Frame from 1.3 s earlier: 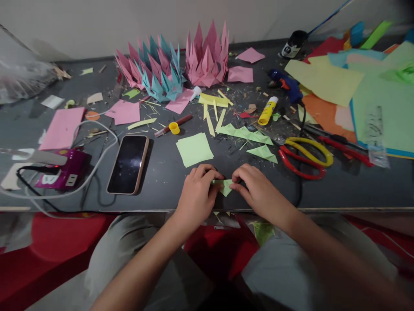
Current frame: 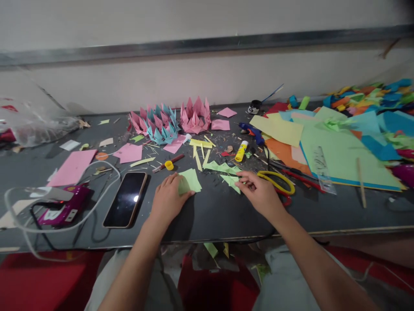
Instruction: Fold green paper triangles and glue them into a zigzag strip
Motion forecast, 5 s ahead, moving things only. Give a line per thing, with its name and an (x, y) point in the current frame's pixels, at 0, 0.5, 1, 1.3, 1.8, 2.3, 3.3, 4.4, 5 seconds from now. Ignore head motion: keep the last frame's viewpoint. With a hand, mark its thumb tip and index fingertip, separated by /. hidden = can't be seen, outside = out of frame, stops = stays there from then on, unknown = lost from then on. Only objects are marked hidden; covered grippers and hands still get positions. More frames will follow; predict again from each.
light green paper square: (190, 181) (189, 181) (205, 192) (209, 203) (219, 217) (223, 217) (224, 216) (224, 215) (233, 225)
left hand: (191, 191)/(184, 178) (188, 187)/(185, 180) (202, 201)/(203, 192) (202, 203)/(196, 187) (207, 214)/(210, 211) (208, 216)/(214, 219) (211, 224)/(216, 221) (212, 218)/(217, 218) (225, 241)/(228, 227)
right hand: (237, 182)/(236, 175) (227, 189)/(224, 186) (211, 193)/(209, 192) (217, 197)/(219, 198) (234, 207)/(232, 211) (239, 208)/(228, 213) (238, 212)/(228, 211) (236, 209)/(226, 211) (240, 215)/(233, 216)

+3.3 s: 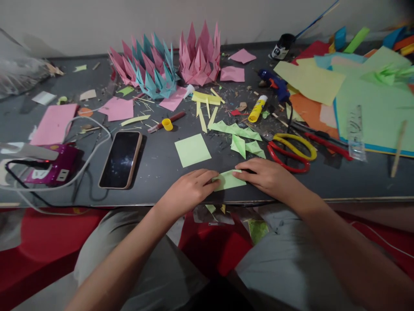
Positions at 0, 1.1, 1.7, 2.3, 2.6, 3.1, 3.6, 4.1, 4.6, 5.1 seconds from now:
light green paper square: (229, 180) (229, 179) (240, 189) (226, 182) (226, 180) (224, 179) (223, 180) (218, 176) (222, 175) (222, 176)
left hand: (214, 188)/(218, 185) (214, 181)/(219, 182) (228, 204)/(232, 190) (218, 179)/(216, 181) (227, 186)/(224, 173) (223, 178)/(222, 179) (223, 177)/(223, 178) (210, 174)/(211, 179) (212, 179)/(217, 176) (212, 187)/(219, 176)
right hand: (245, 176)/(232, 176) (242, 173)/(230, 175) (246, 179)/(238, 180) (243, 192)/(243, 188) (236, 176)/(241, 178) (234, 173)/(237, 169) (235, 173)/(236, 173) (226, 171)/(229, 175) (225, 170)/(229, 171) (225, 182)/(229, 169)

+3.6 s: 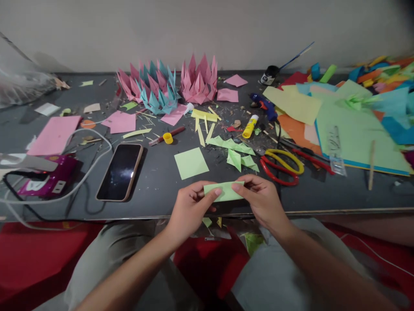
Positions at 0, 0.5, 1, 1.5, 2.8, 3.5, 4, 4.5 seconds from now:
light green paper square: (224, 191) (216, 187) (219, 186) (220, 186) (223, 181) (223, 182) (222, 184) (221, 187)
left hand: (223, 188)/(223, 188) (210, 185)/(210, 189) (212, 189)/(217, 186) (212, 197)/(218, 187) (221, 185)/(215, 175) (221, 184)/(220, 186) (220, 184)/(218, 183) (213, 187)/(215, 187)
right hand: (233, 184)/(234, 184) (225, 182)/(228, 186) (224, 181)/(227, 182) (224, 192)/(228, 179) (235, 178)/(236, 166) (233, 178)/(233, 168) (233, 180)/(231, 171) (230, 186)/(223, 173)

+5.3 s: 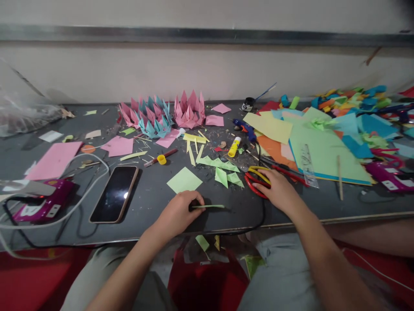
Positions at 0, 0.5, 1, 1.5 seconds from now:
light green paper square: (208, 206) (192, 184) (181, 186) (171, 186)
scissors with red and yellow handles: (256, 179) (268, 163) (215, 199) (209, 216)
left hand: (203, 209)/(203, 207) (194, 190)/(194, 192) (188, 183)/(190, 193) (183, 184)/(186, 191)
right hand: (255, 182)/(255, 172) (265, 172)/(267, 167) (222, 211)/(205, 202) (212, 237)/(204, 225)

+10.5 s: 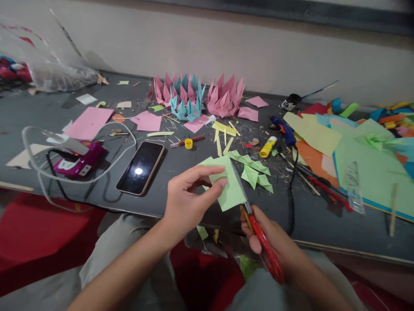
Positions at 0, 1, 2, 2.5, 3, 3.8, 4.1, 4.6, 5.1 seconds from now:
light green paper square: (226, 183) (223, 186) (242, 212) (238, 212) (241, 205) (237, 201) (234, 203) (231, 205) (234, 208)
scissors with red and yellow handles: (250, 214) (281, 193) (295, 195) stops
left hand: (223, 181)/(224, 173) (220, 181)/(226, 178) (240, 208)/(243, 202) (230, 205)/(233, 209) (233, 198)/(235, 200) (245, 213)/(241, 190) (227, 192)/(219, 206) (219, 193)/(217, 194) (227, 205)/(229, 201)
right hand: (235, 225)/(240, 229) (276, 200)/(279, 194) (248, 206)/(244, 209) (248, 210)/(244, 215) (263, 204)/(260, 208) (241, 203)/(244, 213) (248, 194)/(254, 208) (243, 197)/(239, 199) (244, 205)/(233, 201)

